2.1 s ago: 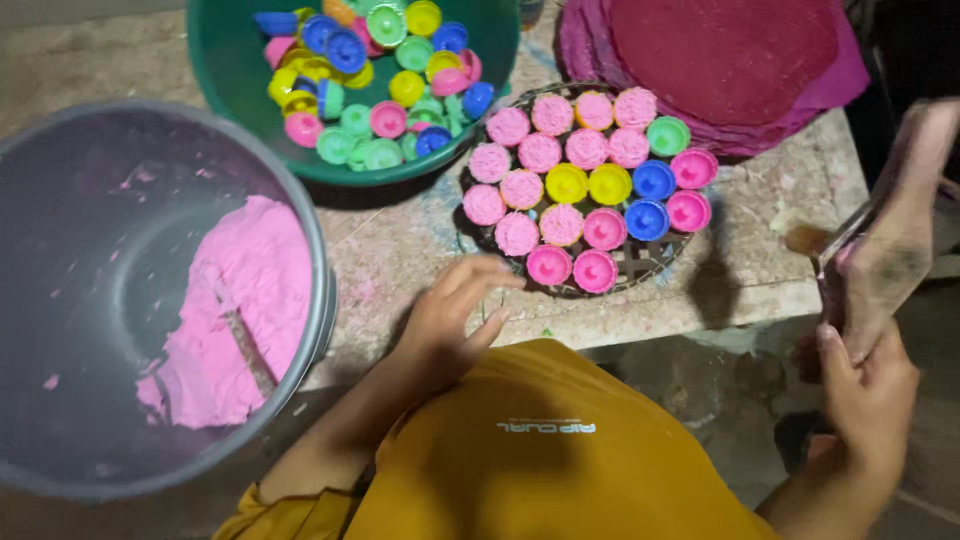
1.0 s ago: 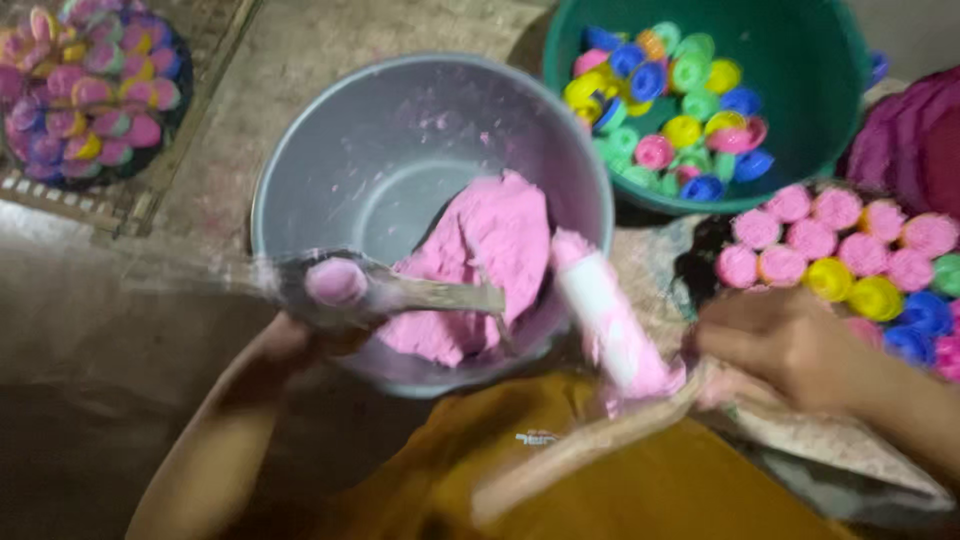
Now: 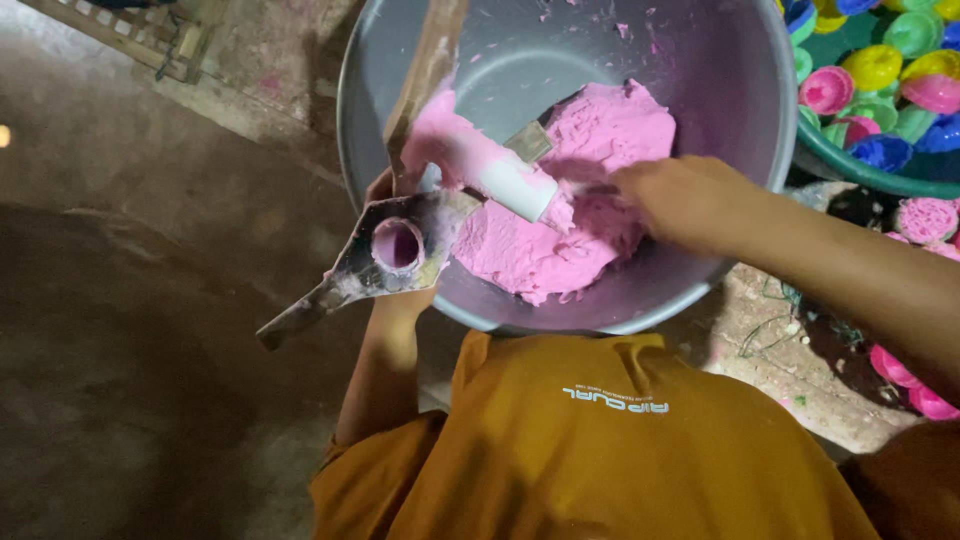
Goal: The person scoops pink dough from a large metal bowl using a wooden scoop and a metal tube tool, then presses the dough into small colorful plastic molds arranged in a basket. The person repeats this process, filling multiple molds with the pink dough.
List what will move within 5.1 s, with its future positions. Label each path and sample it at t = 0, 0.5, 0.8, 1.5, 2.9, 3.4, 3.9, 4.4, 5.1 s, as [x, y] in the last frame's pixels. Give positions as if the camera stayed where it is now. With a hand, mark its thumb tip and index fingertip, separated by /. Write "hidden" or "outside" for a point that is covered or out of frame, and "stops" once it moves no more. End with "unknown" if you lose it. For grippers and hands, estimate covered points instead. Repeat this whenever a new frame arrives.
wooden dough press with metal tube: [408, 218] [410, 199] [424, 182] [576, 223] [520, 168] [498, 132] [469, 91] [495, 121] outside
narrow wooden spatula: [593, 189] [557, 236] [588, 287] [693, 271] [600, 145] [608, 154] [684, 167] [653, 162] [721, 251]
left hand: [447, 219]/[433, 188] [450, 218]/[423, 173] [458, 203]/[435, 163] [626, 246]/[638, 193] [544, 142]/[515, 106] [528, 131]/[497, 35] [497, 166]/[495, 134] [485, 215]/[500, 161] [935, 443]/outside
right hand: [632, 211]/[604, 179] [582, 257]/[557, 238] [642, 301]/[606, 281] [722, 311]/[696, 270] [682, 218]/[654, 158] [642, 199]/[637, 150] [703, 216]/[707, 166] [671, 190]/[665, 148] outside

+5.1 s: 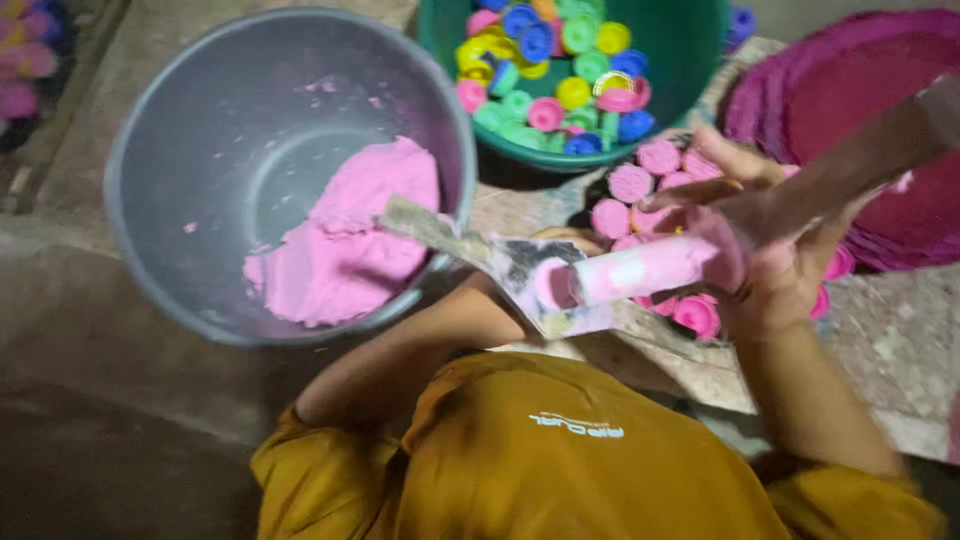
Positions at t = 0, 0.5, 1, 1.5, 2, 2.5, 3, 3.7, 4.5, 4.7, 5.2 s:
wooden dough press with metal tube: [615, 273] [809, 295] [805, 306] [748, 261] [774, 256] [802, 256] [756, 295] [764, 215] [768, 200] [761, 205] [784, 195]
left hand: [591, 327]/[611, 280] [787, 337]/[798, 291] [760, 186]/[843, 135] [697, 139]/[713, 153] [714, 136]/[752, 159] [641, 268]/[677, 229] [709, 160]/[781, 156] [693, 115]/[703, 124] [702, 91]/[710, 109] [696, 95]/[705, 112] [727, 73]/[736, 89]
right hand: [765, 253]/[788, 139] [866, 334]/outside [872, 361]/[778, 361] [786, 323]/[743, 331] [832, 319]/[769, 335] [848, 320]/[777, 308] [807, 337]/[732, 345] [807, 257]/[787, 311] [800, 237]/[795, 285] [790, 241]/[780, 293] [813, 233]/[806, 278]

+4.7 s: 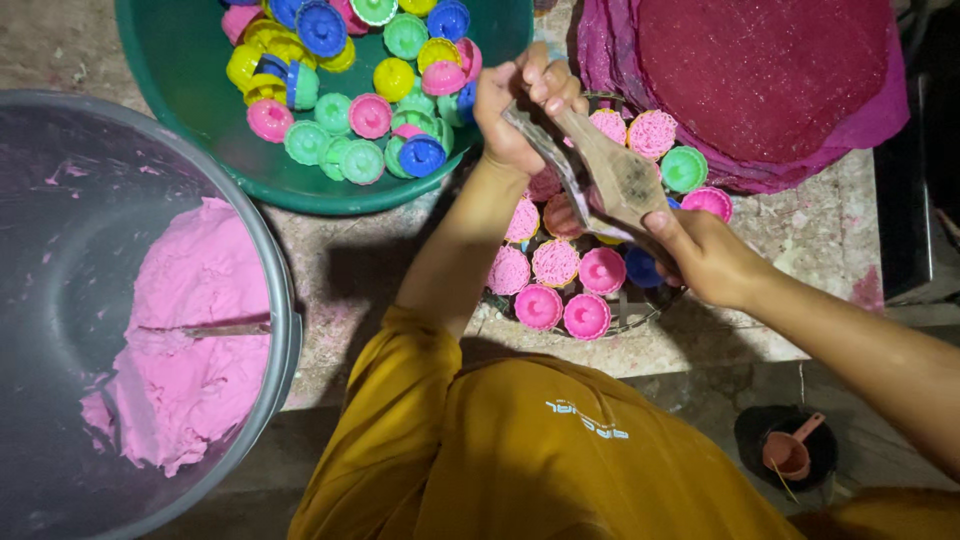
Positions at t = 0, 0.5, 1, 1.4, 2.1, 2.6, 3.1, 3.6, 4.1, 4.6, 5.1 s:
wooden dough press with metal tube: [615, 180] [634, 166] [646, 156] [719, 151] [664, 217] [651, 199] [640, 198] [680, 172] [782, 206] [816, 311] [673, 305]
left hand: [508, 68]/[526, 86] [531, 38]/[547, 56] [574, 148]/[593, 130] [539, 227]/[560, 195] [591, 93]/[616, 101] [565, 96]/[570, 128] [568, 90]/[568, 119] [620, 113]/[628, 112] [568, 235]/[595, 186] [619, 279]/[649, 227] [668, 437]/[727, 399]
right hand: [654, 213]/[660, 260] [674, 199]/[682, 238] [687, 204]/[678, 228] [756, 213]/[712, 217] [724, 233]/[687, 279] [688, 228]/[708, 262] [683, 228]/[689, 251] [715, 212]/[699, 223] [787, 272]/[734, 259] [805, 375]/[721, 350] [675, 339]/[649, 420]

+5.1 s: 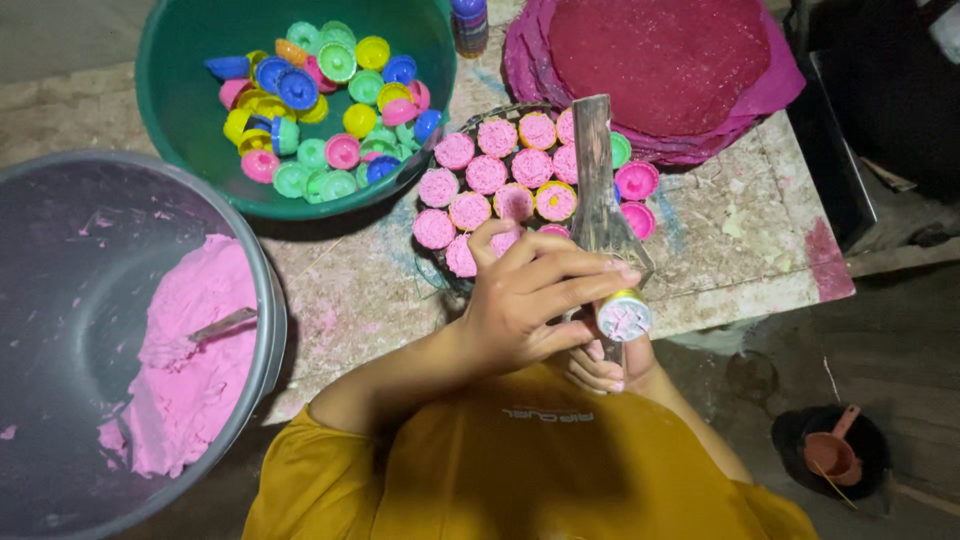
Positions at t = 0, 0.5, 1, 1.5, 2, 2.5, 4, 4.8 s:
wooden dough press with metal tube: [607, 247] [601, 253] [618, 242] [616, 241] [429, 434] outside [231, 370] [141, 397]
left hand: [598, 338]/[626, 278] [611, 344]/[628, 307] [638, 324]/[647, 315] [648, 338]/[648, 307] [434, 461]/[470, 388] outside/[161, 514] [210, 453]/[229, 395] [152, 395]/[92, 339]
right hand: [618, 280]/[606, 357] [618, 286]/[610, 355] [626, 281]/[618, 349] [642, 275]/[617, 343] [509, 412]/[494, 344] outside/[291, 497] [276, 413]/[238, 438] [402, 273]/[406, 276]

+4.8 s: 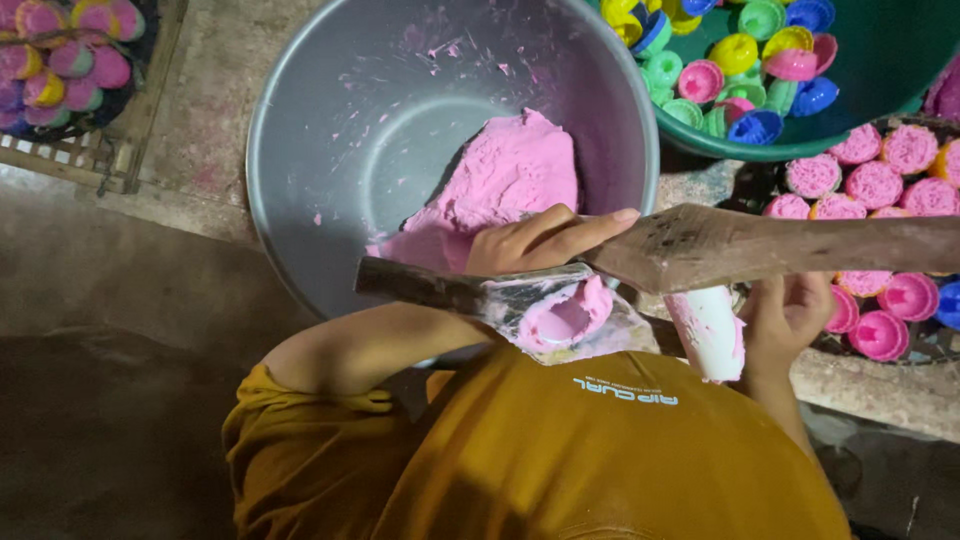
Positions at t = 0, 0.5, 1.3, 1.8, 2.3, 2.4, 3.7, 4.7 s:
wooden dough press with metal tube: [615, 285] [572, 260] [342, 258] [334, 258] [337, 255] [343, 248] [477, 138] [438, 179]
narrow wooden spatula: hidden hidden hidden [486, 290] hidden hidden [562, 208] [507, 233]
left hand: [596, 282]/[624, 212] [563, 276]/[574, 188] [383, 265]/[311, 225] [387, 267]/[318, 220] [390, 254]/[311, 210] [395, 259]/[334, 223] [512, 185]/[498, 134] [461, 185]/[427, 95]
right hand: [772, 258]/[772, 262] [703, 277]/[714, 236] [498, 221]/[509, 213] [510, 300]/[478, 277] [455, 279]/[452, 270] [447, 276]/[447, 264] [660, 233]/[652, 198] [624, 267]/[600, 227]

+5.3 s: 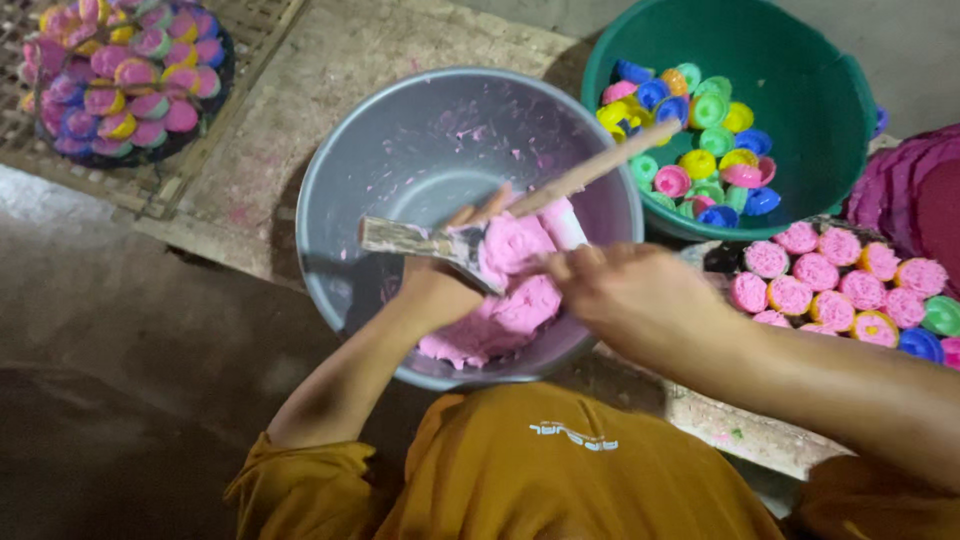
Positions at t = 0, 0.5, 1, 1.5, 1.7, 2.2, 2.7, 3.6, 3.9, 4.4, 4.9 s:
wooden dough press with metal tube: [495, 233] [489, 234] [431, 179] [425, 159] [354, 114] [764, 349] outside outside outside [949, 425] [881, 380]
narrow wooden spatula: [537, 264] [511, 272] [480, 204] [489, 218] [498, 266] [517, 297] [536, 329] stops
left hand: [514, 271]/[499, 183] [514, 255]/[504, 171] [466, 200]/[431, 137] [462, 181]/[384, 109] [398, 146]/[382, 127] [675, 362]/[676, 370] [917, 438]/[912, 390] [755, 381]/[758, 373] [754, 377]/[754, 376] [882, 318]/[924, 299] [791, 273]/[806, 280]
right hand: [589, 290]/[548, 248] [560, 288]/[560, 269] [531, 270]/[514, 220] [539, 274]/[526, 237] [536, 311]/[508, 277] outside outside outside outside outside/[908, 475] [950, 431]/[904, 469]

